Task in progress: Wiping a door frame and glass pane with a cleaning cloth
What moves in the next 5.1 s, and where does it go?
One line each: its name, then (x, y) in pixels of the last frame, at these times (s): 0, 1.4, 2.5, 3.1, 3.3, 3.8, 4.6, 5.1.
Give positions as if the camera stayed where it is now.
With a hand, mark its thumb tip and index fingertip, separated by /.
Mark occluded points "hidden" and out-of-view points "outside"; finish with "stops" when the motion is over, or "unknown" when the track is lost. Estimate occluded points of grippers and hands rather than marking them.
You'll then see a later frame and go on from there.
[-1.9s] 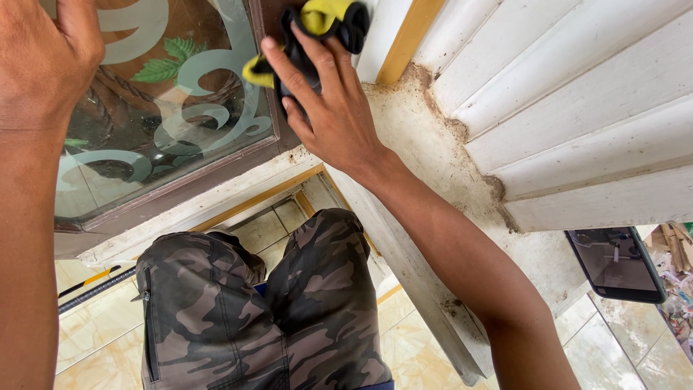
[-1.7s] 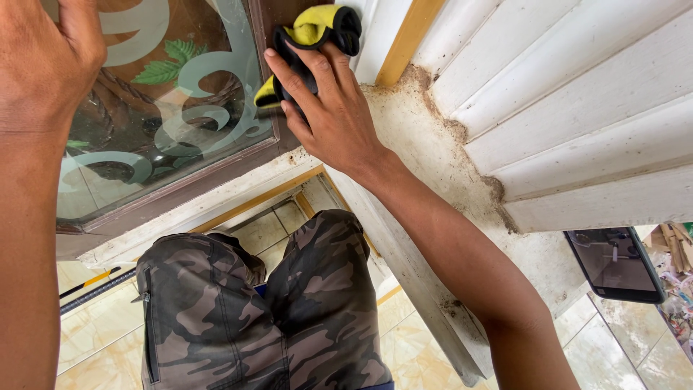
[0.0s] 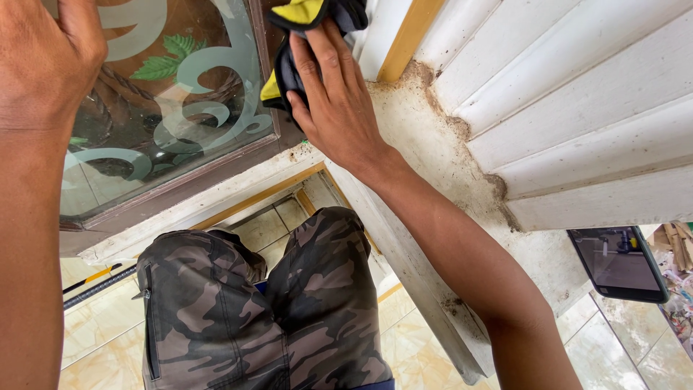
yellow and grey cleaning cloth: (306, 43) (295, 84) (312, 40) (332, 34) (333, 42) (331, 47) (328, 40) (326, 45)
left hand: (60, 17)/(48, 17) (61, 3)/(57, 15) (68, 20)/(56, 14) (80, 27)/(77, 33) (81, 26)/(73, 29) (69, 36)/(59, 26) (76, 26)/(62, 18) (80, 26)/(67, 21)
right hand: (291, 91)/(295, 38) (291, 97)/(284, 59) (320, 64)/(318, 10) (373, 32)/outside (370, 32)/outside (361, 39)/(351, 2) (365, 25)/outside (366, 27)/outside

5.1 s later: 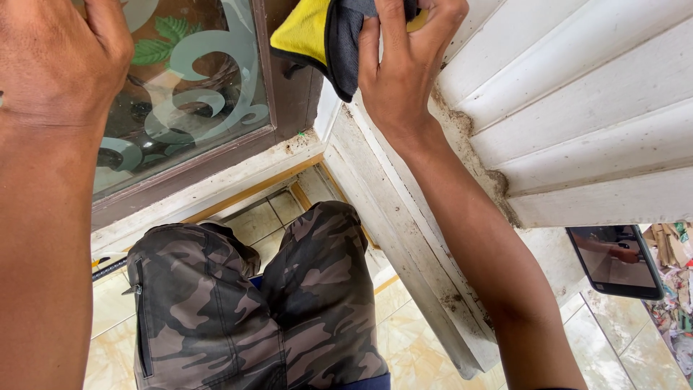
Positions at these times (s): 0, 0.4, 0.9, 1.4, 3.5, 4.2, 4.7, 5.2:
left hand: (80, 6)/(66, 1) (83, 24)/(80, 14) (80, 10)/(78, 10) (90, 21)/(85, 12) outside outside unknown
right hand: (377, 22)/outside (376, 32)/outside (381, 26)/outside (377, 17)/outside (362, 43)/(375, 2) (364, 52)/(367, 1) (373, 48)/(386, 8) (394, 39)/outside

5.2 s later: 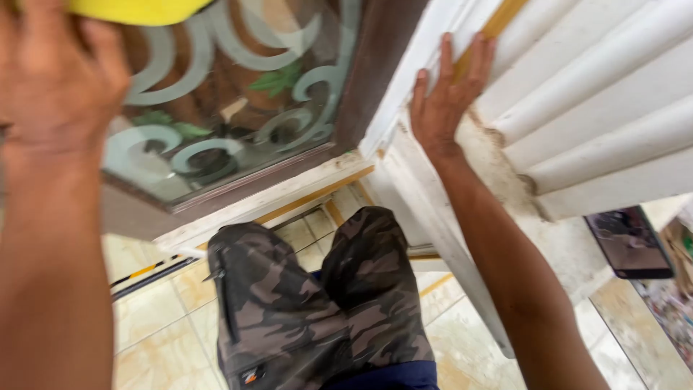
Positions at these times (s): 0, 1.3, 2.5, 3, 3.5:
yellow and grey cleaning cloth: hidden (241, 150) hidden hidden outside

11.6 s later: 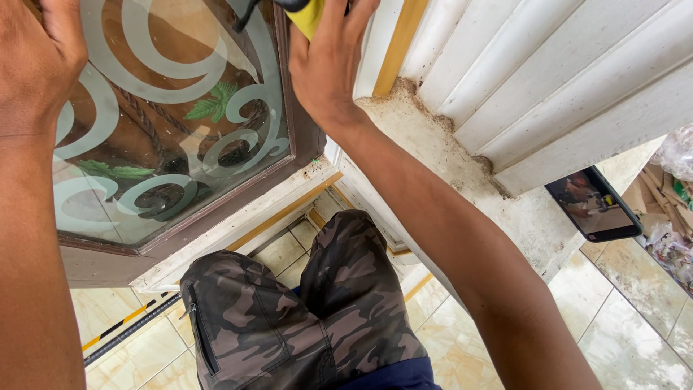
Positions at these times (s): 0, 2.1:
yellow and grey cleaning cloth: (301, 13) outside
left hand: (40, 3)/(28, 18) outside

